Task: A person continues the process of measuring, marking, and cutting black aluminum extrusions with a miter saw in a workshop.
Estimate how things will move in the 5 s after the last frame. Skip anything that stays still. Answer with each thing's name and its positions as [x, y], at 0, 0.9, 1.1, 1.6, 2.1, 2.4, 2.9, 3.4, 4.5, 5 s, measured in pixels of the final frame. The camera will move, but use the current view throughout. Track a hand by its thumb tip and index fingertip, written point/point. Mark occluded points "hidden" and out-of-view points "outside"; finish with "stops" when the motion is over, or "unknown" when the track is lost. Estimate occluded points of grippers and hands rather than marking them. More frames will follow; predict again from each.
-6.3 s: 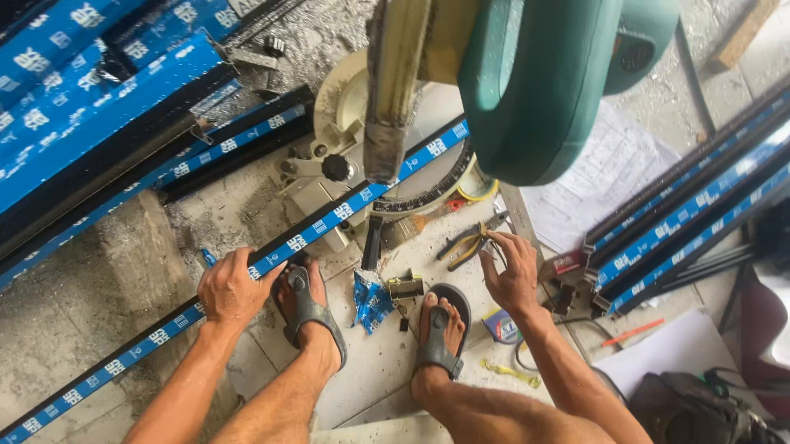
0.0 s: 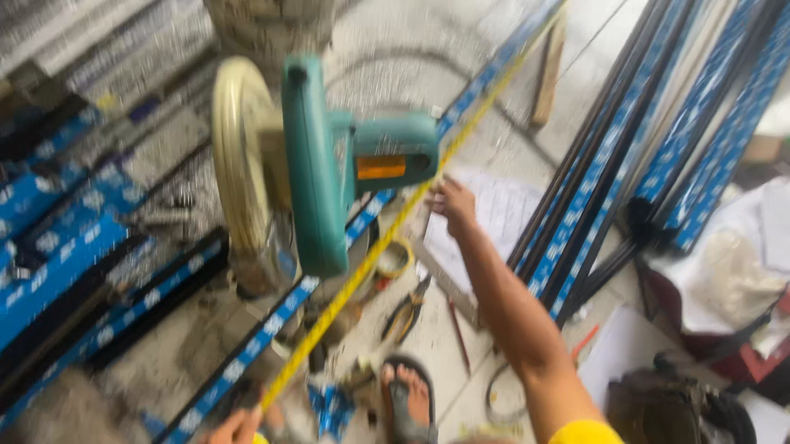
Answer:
long black aluminum extrusion with blue film: [286, 308] [263, 343] [263, 345] [244, 363] [231, 374] [232, 376] [233, 376] [233, 376] [233, 372] [236, 370]
yellow tape measure: [253, 438] outside outside outside outside stops
dark red pencil: [459, 335] [441, 344] [419, 330] [336, 332] [296, 330] stops
left hand: [258, 418]/[253, 431] [220, 415]/[207, 395] [219, 414]/[208, 393] [214, 414]/[207, 393] [207, 416]/[203, 393] stops
right hand: [439, 189]/[443, 178] [439, 312]/[432, 299] [415, 314]/[400, 296] [280, 351]/[281, 345] [266, 358]/[261, 356] stops

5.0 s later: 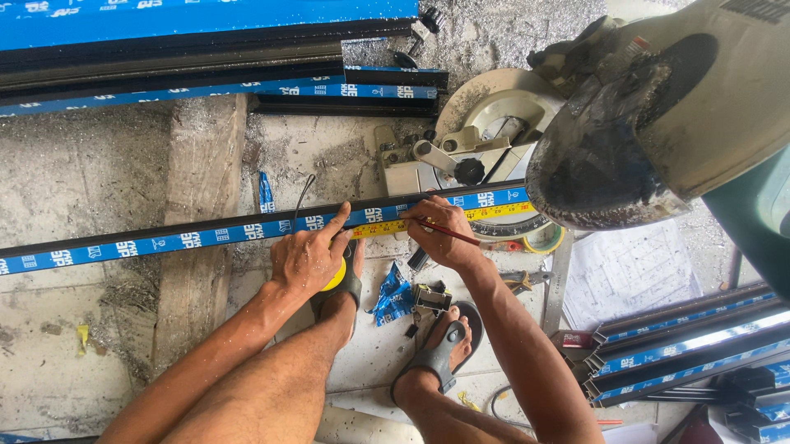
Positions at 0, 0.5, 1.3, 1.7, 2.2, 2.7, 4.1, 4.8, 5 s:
long black aluminum extrusion with blue film: [370, 212] [373, 212] [432, 200] [432, 200] [432, 200] [382, 206] [393, 208] [410, 169] [416, 168]
yellow tape measure: [331, 274] [322, 278] [369, 312] [405, 319] [452, 324] [521, 345] stops
dark red pencil: [447, 232] [523, 295] [595, 314] [503, 330] [496, 335] [555, 351] [516, 362] stops
left hand: [348, 239]/[348, 212] [344, 245]/[349, 216] [417, 293]/[407, 310] [448, 301]/[442, 292] [482, 307]/[469, 280] [370, 206]/[345, 198] [392, 244]/[359, 208] [424, 196]/[386, 150] [427, 196]/[394, 159]
right hand: [409, 230]/[404, 225] [504, 242]/[490, 230] [574, 275]/[568, 269] [492, 311]/[466, 301] [461, 331]/[456, 316] [531, 353]/[538, 337] [533, 365]/[566, 353] [629, 413]/[658, 400] [740, 413]/[756, 384]

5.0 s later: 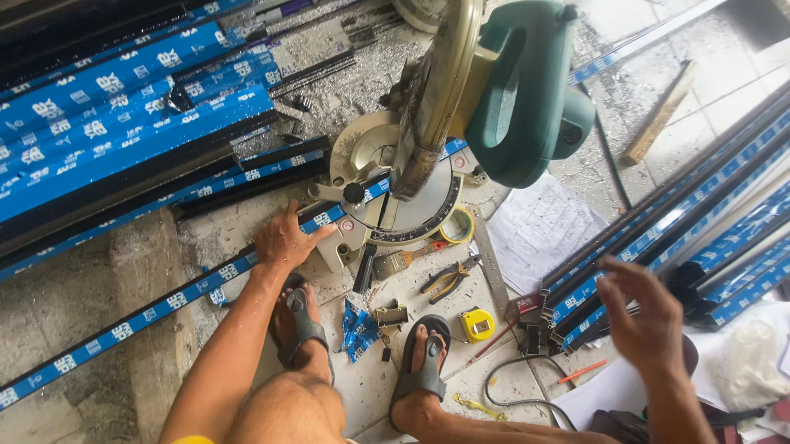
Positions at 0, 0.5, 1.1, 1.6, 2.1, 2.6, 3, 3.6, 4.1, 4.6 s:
long black aluminum extrusion with blue film: [327, 216] [326, 217] [328, 218] [337, 223] [340, 226] [341, 225] [340, 223] [339, 218] stops
miter saw with green handle: [481, 99] [468, 101] [455, 116] [432, 157] [425, 159] [422, 156] [425, 158] [444, 161] [452, 109] [466, 102]
right hand: [602, 292]/[606, 266] [490, 142]/[580, 48] [488, 176]/[555, 69] [427, 263]/[480, 220] [419, 270]/[472, 238] [415, 271]/[464, 238] [417, 270]/[469, 238] [426, 264]/[488, 231] [492, 174]/[531, 79] [363, 241]/[326, 209]

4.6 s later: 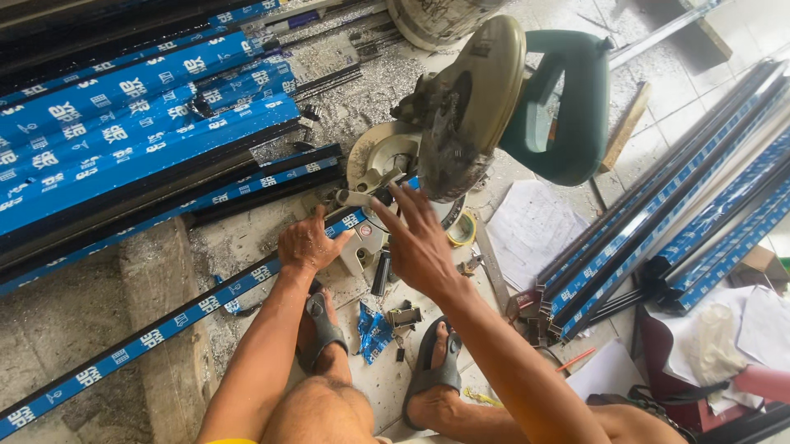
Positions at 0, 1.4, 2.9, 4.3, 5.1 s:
miter saw with green handle: [500, 111] [500, 111] [443, 161] [470, 169] [461, 175]
right hand: [400, 239]/[370, 208] [371, 213]/[379, 193] [457, 244]/[511, 201] [460, 250]/[509, 210] [450, 254]/[485, 224]

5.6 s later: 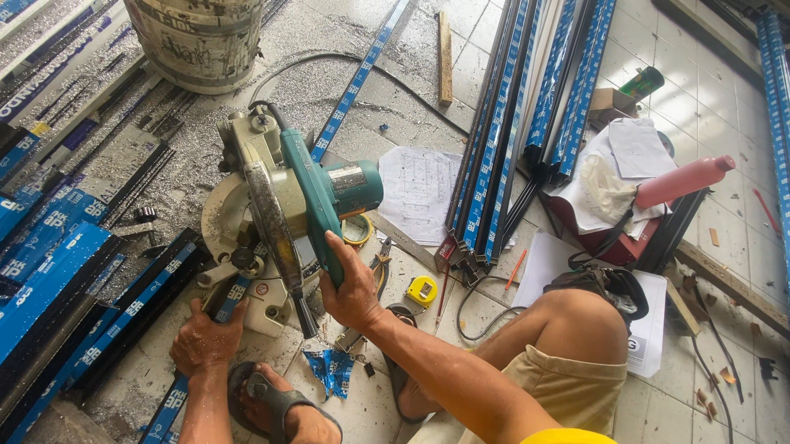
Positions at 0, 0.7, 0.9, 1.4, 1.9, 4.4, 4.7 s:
long black aluminum extrusion with blue film: [235, 294] [233, 295] [233, 295] [233, 296] [230, 300] [205, 347] [154, 440]
cut length of black extrusion with blue film: hidden hidden hidden hidden [334, 66] [508, 86] [461, 120]
miter saw with green handle: [296, 197] [295, 199] [294, 200] [299, 203] [270, 134] [281, 125] [281, 125]
left hand: [247, 307]/[201, 307] [247, 306]/[204, 310] [246, 306]/[202, 311] [246, 309]/[202, 314] [241, 311]/[197, 314] [199, 344]/[196, 360] [203, 358]/[190, 387]
right hand: [323, 278]/[331, 242] [322, 279]/[330, 246] [322, 281]/[329, 248] [324, 287]/[331, 253] [274, 130]/[279, 43] [477, 208]/[499, 191] [357, 260]/[341, 240]

